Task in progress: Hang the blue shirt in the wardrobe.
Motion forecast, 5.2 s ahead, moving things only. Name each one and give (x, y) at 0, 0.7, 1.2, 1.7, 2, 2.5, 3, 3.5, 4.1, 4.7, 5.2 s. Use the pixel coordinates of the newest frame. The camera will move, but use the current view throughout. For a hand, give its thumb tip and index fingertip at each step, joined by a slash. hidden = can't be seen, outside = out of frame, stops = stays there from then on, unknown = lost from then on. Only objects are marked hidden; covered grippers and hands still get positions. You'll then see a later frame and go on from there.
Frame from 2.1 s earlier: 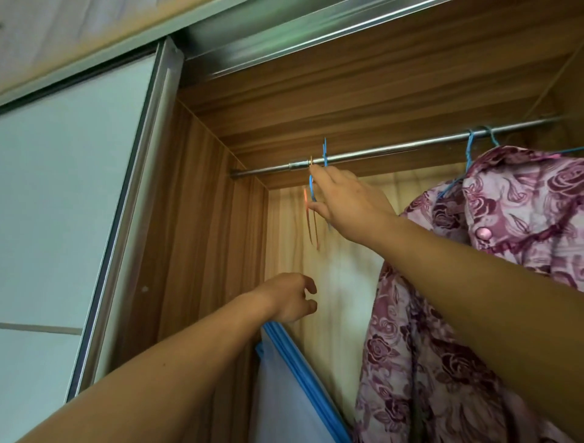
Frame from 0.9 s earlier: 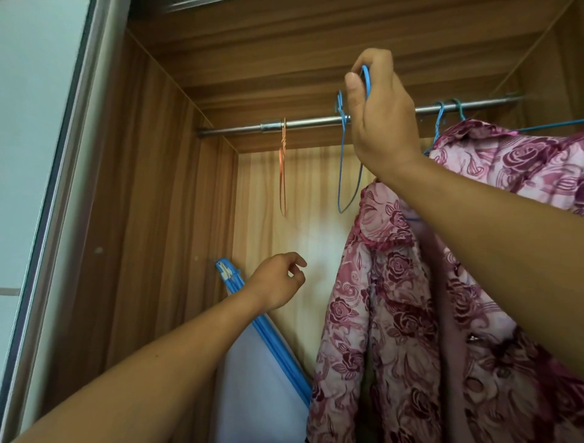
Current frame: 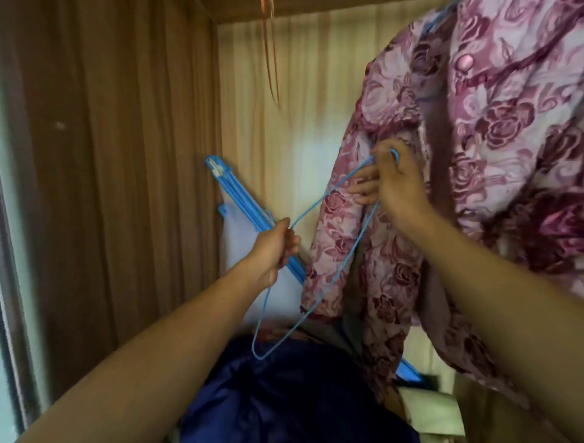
blue wire hanger: (315, 245) (283, 289) (280, 266) (296, 293) (293, 318) (290, 289) (302, 307) (311, 328) (327, 307) (324, 191) (341, 87)
navy blue short-sleeved shirt: (292, 397) outside (320, 435) (324, 414) (326, 408) (332, 430) outside outside (328, 433) (344, 300) (356, 203)
left hand: (288, 221)/(293, 233) (240, 281)/(252, 295) (233, 266)/(248, 283) (252, 281)/(263, 298) (260, 289)/(264, 307) (291, 274)/(285, 292) (278, 326)/(296, 318) (290, 404)/(285, 397) (277, 296)/(272, 301) (306, 219)/(293, 212) (318, 109)/(313, 123)
right hand: (382, 148)/(374, 158) (340, 371)/(341, 358) (333, 304)/(334, 293) (342, 258)/(335, 246) (360, 238)/(350, 228) (341, 277)/(330, 271) (358, 293)/(347, 288) (364, 313)/(355, 311) (389, 295)/(381, 280) (380, 202)/(364, 172) (429, 115)/(410, 56)

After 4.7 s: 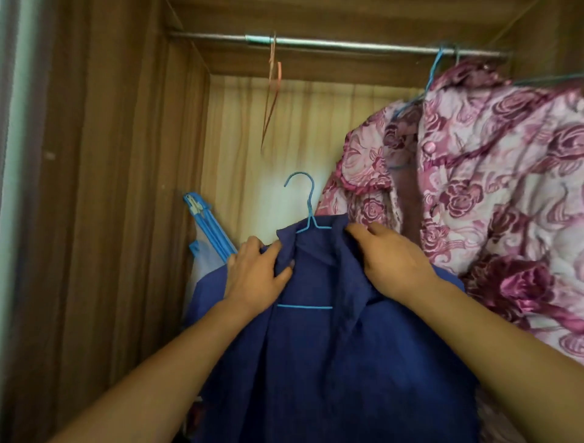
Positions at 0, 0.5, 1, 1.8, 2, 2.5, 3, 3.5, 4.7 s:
blue wire hanger: (310, 237) (332, 150) (377, 91) (394, 86) (390, 75) (390, 75) (390, 75) hidden hidden
navy blue short-sleeved shirt: (328, 347) (343, 254) (394, 203) (416, 191) (416, 192) (406, 209) (403, 271) (403, 271) hidden
left hand: (290, 263)/(276, 255) (309, 164)/(300, 173) (343, 125)/(350, 119) (368, 136)/(385, 130) (368, 139)/(381, 130) (365, 174)/(374, 160) (319, 328)/(314, 323) outside unknown
right hand: (360, 252)/(346, 223) (403, 182)/(391, 136) (445, 94)/(428, 60) (456, 82)/(442, 68) (441, 87)/(434, 57) (387, 163)/(382, 155) (371, 319)/(368, 305) outside unknown

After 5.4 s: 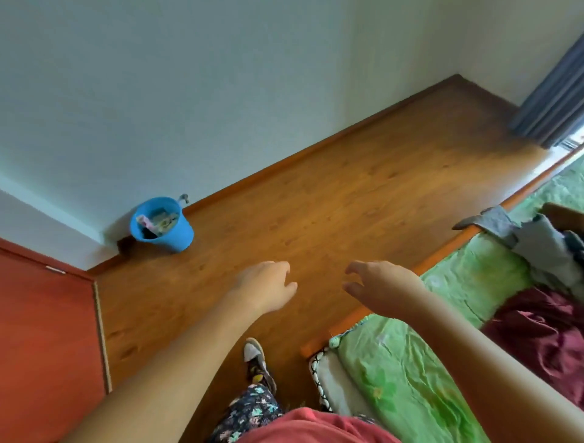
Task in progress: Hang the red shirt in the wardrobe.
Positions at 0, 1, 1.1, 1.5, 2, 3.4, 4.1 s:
dark red shirt: (543, 338) (543, 338) (543, 338) (543, 338) (543, 338) outside outside
left hand: (298, 278)/(290, 265) (378, 225)/(380, 220) (400, 228)/(400, 223) (484, 248)/(488, 247) (521, 282)/(526, 288) outside outside
right hand: (340, 280)/(344, 270) (411, 263)/(422, 270) (432, 266)/(442, 273) (513, 308)/(518, 321) (527, 331)/(523, 342) (545, 296)/(561, 322) outside

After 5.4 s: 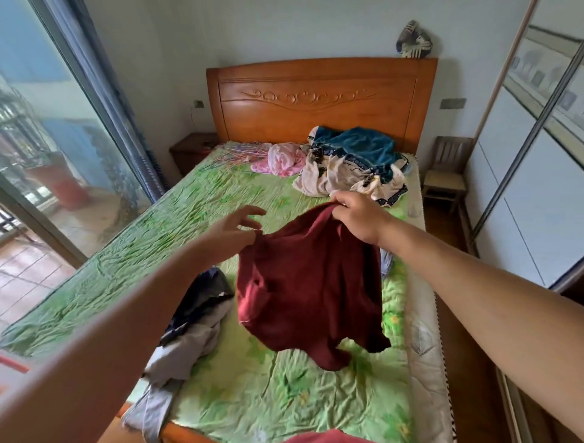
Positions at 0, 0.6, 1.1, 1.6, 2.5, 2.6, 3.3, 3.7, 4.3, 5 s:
dark red shirt: (310, 283) (349, 264) (327, 261) (357, 266) (298, 239) (302, 233) (329, 258) (321, 270) (316, 283) (377, 335)
left hand: (256, 238)/(267, 218) (297, 224)/(305, 220) (318, 206)/(330, 197) (336, 243)/(350, 225) (256, 166)/(258, 158) (240, 148)/(250, 139) (239, 213)/(260, 199) (270, 218)/(268, 207) (223, 220)/(233, 219) (328, 254)/(355, 249)
right hand: (331, 210)/(332, 217) (353, 162)/(346, 162) (360, 172)/(331, 153) (367, 159)/(356, 138) (407, 181)/(400, 180) (397, 178)/(390, 173) (399, 180)/(384, 173) (423, 207)/(413, 195) (417, 215)/(414, 216) (555, 339)/(543, 317)

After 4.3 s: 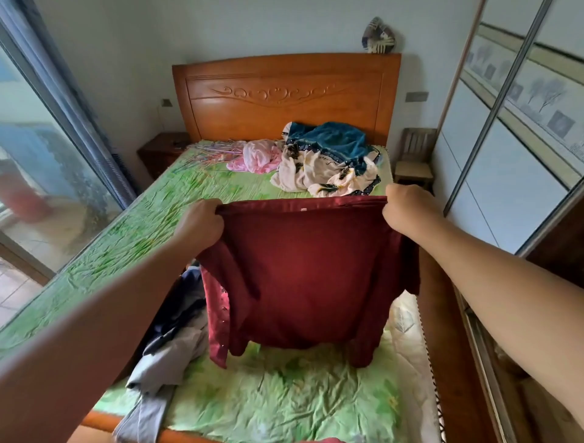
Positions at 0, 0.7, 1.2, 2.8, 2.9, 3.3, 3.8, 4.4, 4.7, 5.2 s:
dark red shirt: (306, 274) (359, 317) outside outside outside outside outside outside outside outside
left hand: (211, 219)/(222, 218) (317, 244)/(342, 238) (442, 302)/(482, 294) outside outside outside outside outside outside outside
right hand: (395, 202)/(393, 204) (517, 299)/(506, 283) outside unknown

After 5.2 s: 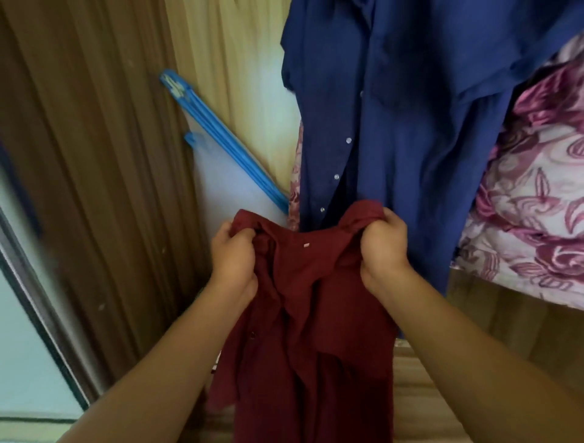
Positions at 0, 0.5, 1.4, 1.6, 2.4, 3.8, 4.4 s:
dark red shirt: (310, 324) (298, 221) (288, 326) (292, 331) (240, 250) hidden hidden
orange wire hanger: hidden outside outside outside outside outside (300, 37)
left hand: (253, 239)/(255, 226) (233, 128)/(234, 115) (234, 294)/(233, 286) (239, 306)/(230, 296) (209, 106)/(192, 110) outside (223, 22)/(231, 37)
right hand: (364, 223)/(353, 211) (345, 115)/(338, 103) (302, 269)/(293, 269) (293, 298)/(285, 282) (272, 114)/(285, 117) outside outside

